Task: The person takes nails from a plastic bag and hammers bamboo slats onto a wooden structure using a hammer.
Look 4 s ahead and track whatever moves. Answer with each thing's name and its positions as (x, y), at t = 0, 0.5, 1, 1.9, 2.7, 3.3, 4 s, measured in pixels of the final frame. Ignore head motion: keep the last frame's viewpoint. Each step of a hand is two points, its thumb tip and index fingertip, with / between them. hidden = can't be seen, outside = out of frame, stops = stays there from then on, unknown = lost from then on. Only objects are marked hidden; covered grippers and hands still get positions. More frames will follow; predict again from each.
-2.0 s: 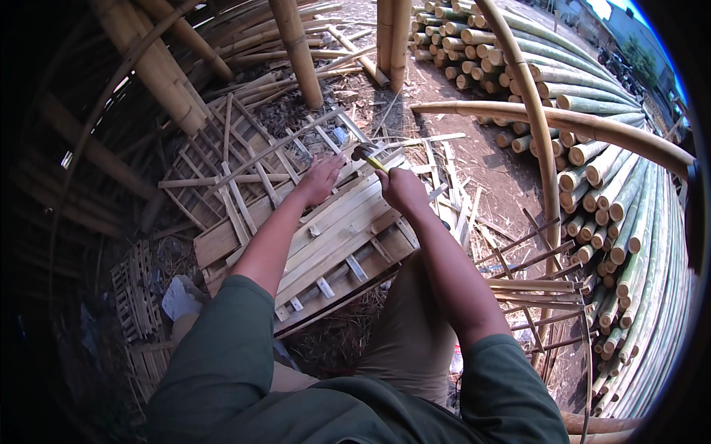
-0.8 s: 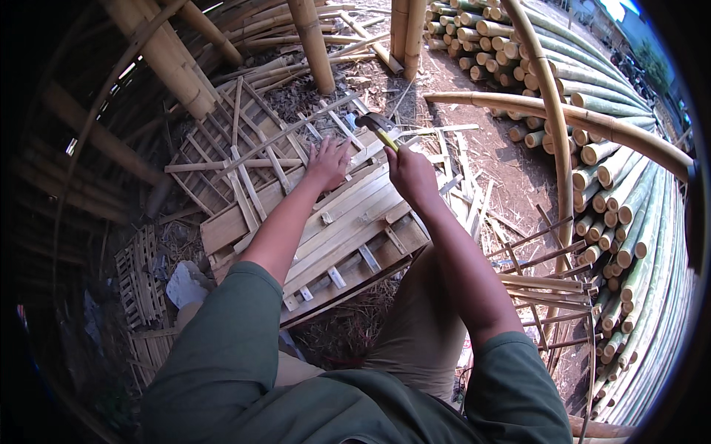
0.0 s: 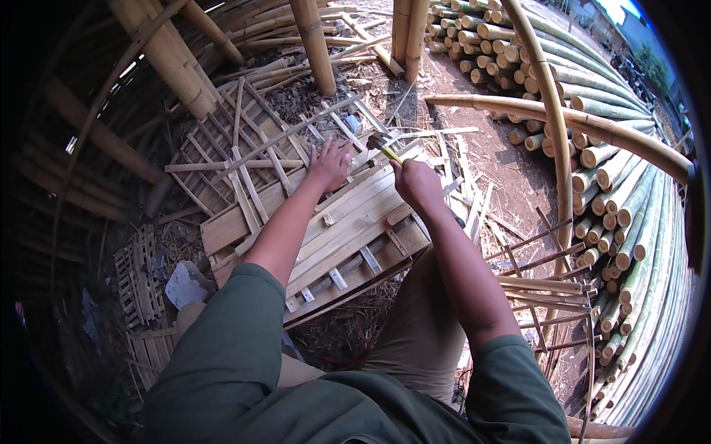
claw hammer with yellow and black handle: (401, 163) (413, 154) (421, 152) (451, 150) (448, 151) (455, 152) (466, 145)
left hand: (346, 156)/(349, 139) (349, 158)/(350, 140) (352, 165)/(357, 149) (359, 155)/(370, 145) (368, 149)/(367, 146) (371, 151)/(365, 144) (375, 146)/(368, 144)
right hand: (393, 160)/(405, 175) (407, 154)/(416, 172) (418, 150)/(422, 167) (445, 147)/(445, 164) (445, 147)/(446, 163) (452, 147)/(453, 165) (463, 142)/(464, 166)

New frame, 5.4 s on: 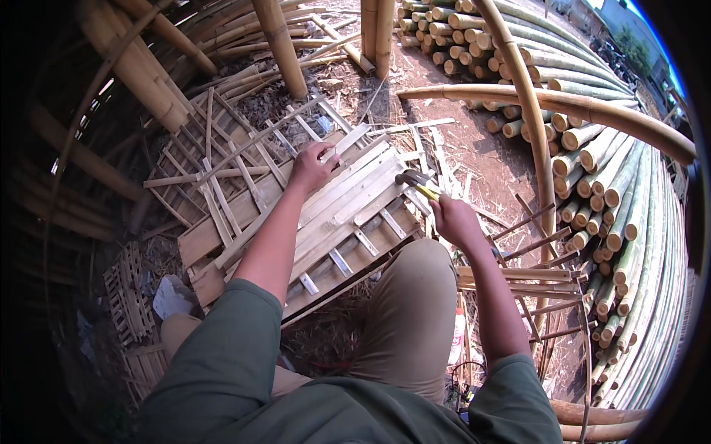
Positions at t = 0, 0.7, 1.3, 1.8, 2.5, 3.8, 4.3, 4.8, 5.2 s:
claw hammer with yellow and black handle: (438, 200) (450, 191) (455, 179) (435, 202) (430, 185) (371, 129) stops
right hand: (431, 202)/(443, 211) (445, 192)/(454, 204) (447, 181)/(455, 192) (430, 205)/(442, 212) (422, 190)/(436, 194) (367, 130)/(376, 142) stops

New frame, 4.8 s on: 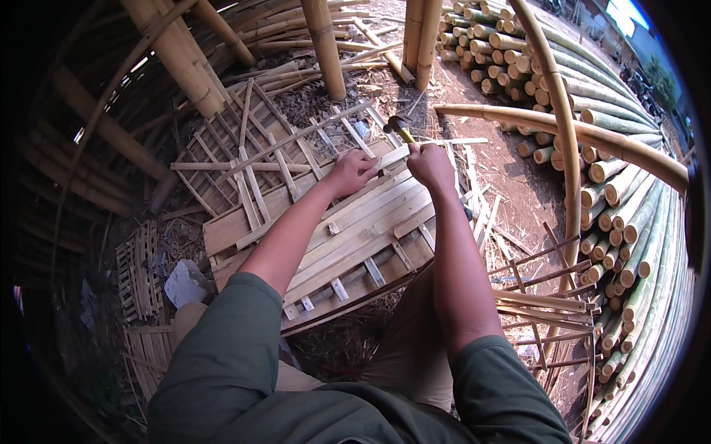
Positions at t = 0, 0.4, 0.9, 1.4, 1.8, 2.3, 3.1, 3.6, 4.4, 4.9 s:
left hand: (376, 172)/(379, 163) (373, 170)/(377, 162) (268, 226)/(271, 208) (271, 231)/(275, 216) (265, 230)/(273, 213) (278, 203)/(280, 186) (336, 162)/(319, 148) (358, 169)/(355, 146) (372, 176)/(369, 165) (373, 171)/(366, 164)
right hand: (411, 147)/(418, 160) (410, 145)/(419, 159) (416, 143)/(423, 155) (421, 149)/(429, 160) (421, 147)/(429, 159) (416, 147)/(424, 158) (413, 150)/(421, 164) (411, 137)/(420, 154) (395, 155)/(416, 153) (392, 157)/(408, 158)

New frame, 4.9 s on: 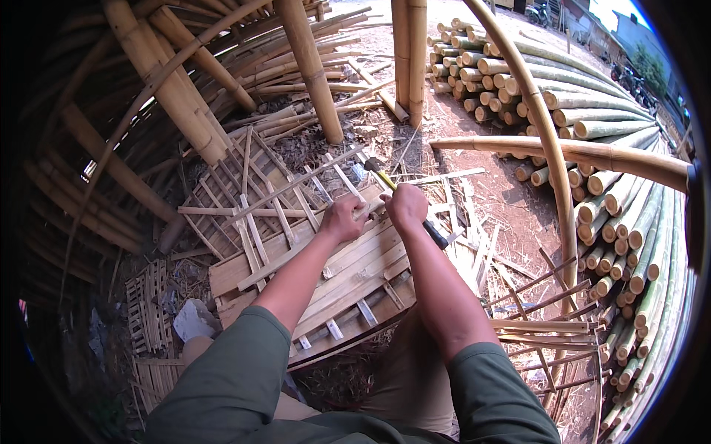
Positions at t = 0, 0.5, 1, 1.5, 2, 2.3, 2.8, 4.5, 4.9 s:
claw hammer with yellow and black handle: (400, 194) (396, 200) (398, 201) (400, 201) (402, 200) (400, 200) (402, 199) (414, 192) (423, 210)
left hand: (367, 214)/(361, 208) (373, 205)/(359, 208) (373, 202)/(358, 212) (374, 204)/(361, 206) (373, 207)/(362, 210) (365, 208)/(360, 209) (364, 207)/(359, 206) (321, 221)/(324, 206) (322, 222)/(324, 205)
right hand: (385, 200)/(401, 199) (380, 202)/(397, 202) (381, 202)/(397, 201) (381, 203)/(399, 201) (383, 204)/(400, 201) (383, 204)/(399, 200) (383, 205)/(399, 200) (406, 197)/(418, 205) (411, 214)/(429, 218)

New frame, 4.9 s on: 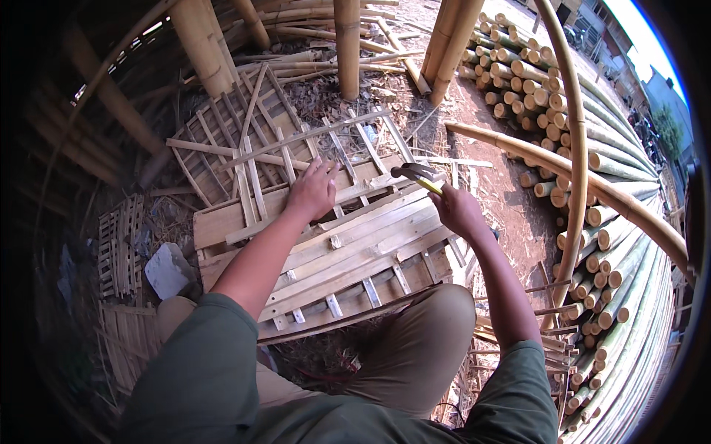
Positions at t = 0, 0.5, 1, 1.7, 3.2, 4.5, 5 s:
claw hammer with yellow and black handle: (442, 194) (440, 187) (414, 184) (398, 221) (454, 165) (400, 172) (400, 175)
left hand: (331, 182)/(335, 164) (330, 182)/(336, 164) (330, 182)/(334, 164) (340, 181)/(344, 163) (353, 197)/(358, 174) (350, 202)/(357, 182) (350, 202)/(357, 181)
right hand: (430, 196)/(446, 203) (428, 190)/(444, 196) (402, 177)/(399, 187) (390, 228)/(413, 199) (434, 165)/(444, 173) (390, 175)/(394, 173) (387, 181)/(393, 175)

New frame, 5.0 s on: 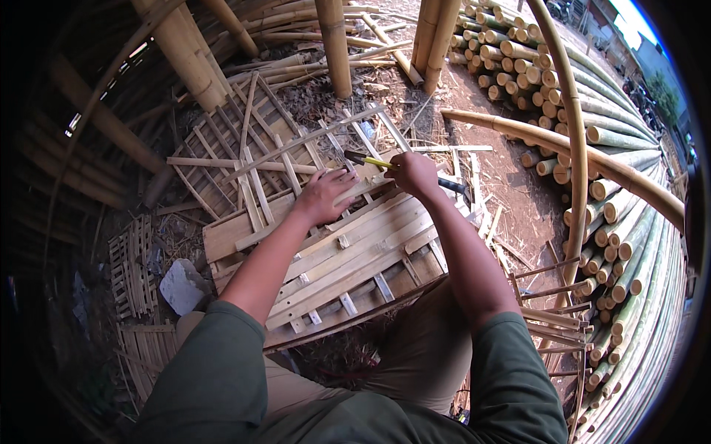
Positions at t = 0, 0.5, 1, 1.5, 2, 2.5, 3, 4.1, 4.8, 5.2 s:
claw hammer with yellow and black handle: (400, 169) (401, 166) (443, 170) (455, 180) (446, 181) (445, 189) (441, 194) (437, 175) (369, 211) (373, 220)
left hand: (353, 200)/(358, 179) (351, 199)/(359, 175) (344, 184)/(353, 164) (344, 189)/(357, 171) (342, 180)/(346, 156) (338, 180)/(337, 162) (338, 180)/(337, 162) (337, 180)/(335, 164) (344, 230)/(347, 204) (336, 237)/(342, 211)
right hand: (387, 176)/(393, 170) (386, 175)/(394, 166) (429, 170)/(431, 172) (447, 181)/(454, 189) (442, 184)/(450, 193) (441, 191)/(451, 202) (436, 195)/(449, 204) (434, 177)/(444, 197) (371, 216)/(373, 216) (385, 212)/(385, 209)

